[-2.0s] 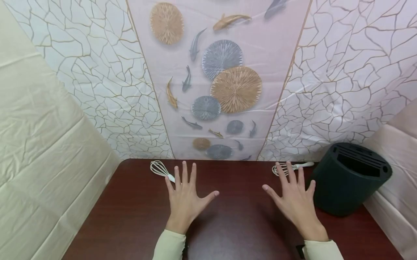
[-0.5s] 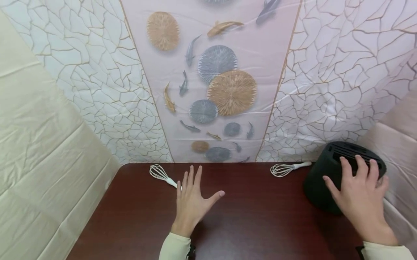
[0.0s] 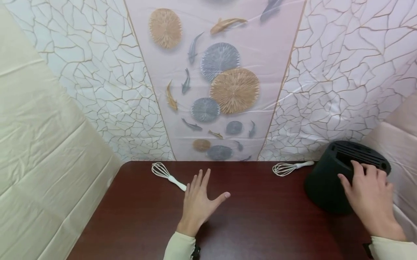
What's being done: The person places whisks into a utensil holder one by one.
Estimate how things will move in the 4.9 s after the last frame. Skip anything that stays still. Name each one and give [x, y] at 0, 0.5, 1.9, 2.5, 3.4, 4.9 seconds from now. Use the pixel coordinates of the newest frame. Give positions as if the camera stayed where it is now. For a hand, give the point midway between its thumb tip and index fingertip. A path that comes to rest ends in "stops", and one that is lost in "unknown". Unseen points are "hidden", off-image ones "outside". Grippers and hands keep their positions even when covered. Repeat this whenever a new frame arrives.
dark green utensil holder: [342, 176] [345, 177] [309, 183] [303, 183] [293, 182] [252, 181]
left hand: [222, 180] [230, 183] [291, 181] [292, 174] [283, 174] [242, 173]
right hand: [349, 167] [350, 170] [316, 183] [320, 175] [311, 171] [270, 168]

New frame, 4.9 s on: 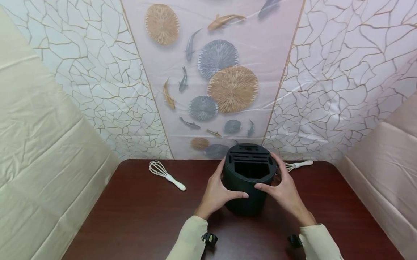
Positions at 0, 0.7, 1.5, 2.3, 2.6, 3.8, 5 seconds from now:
dark green utensil holder: [249, 181] [230, 179] [220, 176] stops
left hand: [240, 173] [222, 172] [213, 170] [214, 168] [213, 168] [172, 158] [169, 172]
right hand: [268, 167] [249, 166] [237, 163] [237, 158] stops

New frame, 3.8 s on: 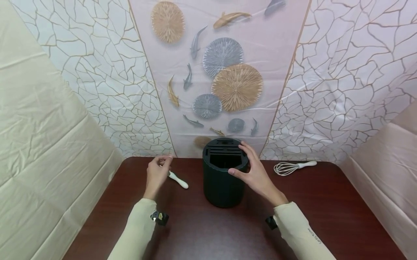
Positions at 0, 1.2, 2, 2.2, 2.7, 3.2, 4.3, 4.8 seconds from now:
small white whisk: [171, 175] [170, 174] [166, 172] [165, 171] [166, 163] [167, 156] [175, 144] [180, 138]
left hand: [175, 156] [172, 170] [170, 169] [169, 167] [170, 160] [172, 153] [179, 139] [184, 132]

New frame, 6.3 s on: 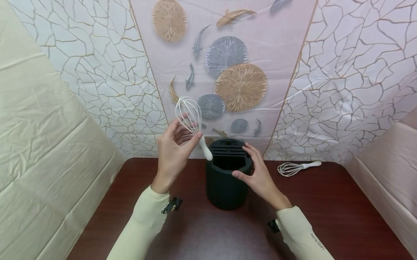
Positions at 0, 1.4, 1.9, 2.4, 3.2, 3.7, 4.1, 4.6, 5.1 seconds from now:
small white whisk: [196, 131] [208, 139] [212, 144] [213, 148] [216, 155] [219, 156] stops
left hand: [199, 125] [213, 132] [217, 140] [218, 140] [223, 152] [224, 153] [225, 155] [227, 154] [220, 154]

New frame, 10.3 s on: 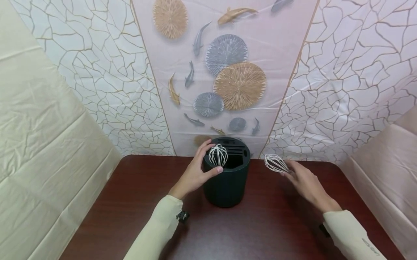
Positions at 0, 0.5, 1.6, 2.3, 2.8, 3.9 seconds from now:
small white whisk: [282, 167] [282, 164] [278, 155] [259, 149] [246, 147] [233, 157]
right hand: [284, 166] [286, 164] [279, 156] [261, 148] [252, 145] [236, 156]

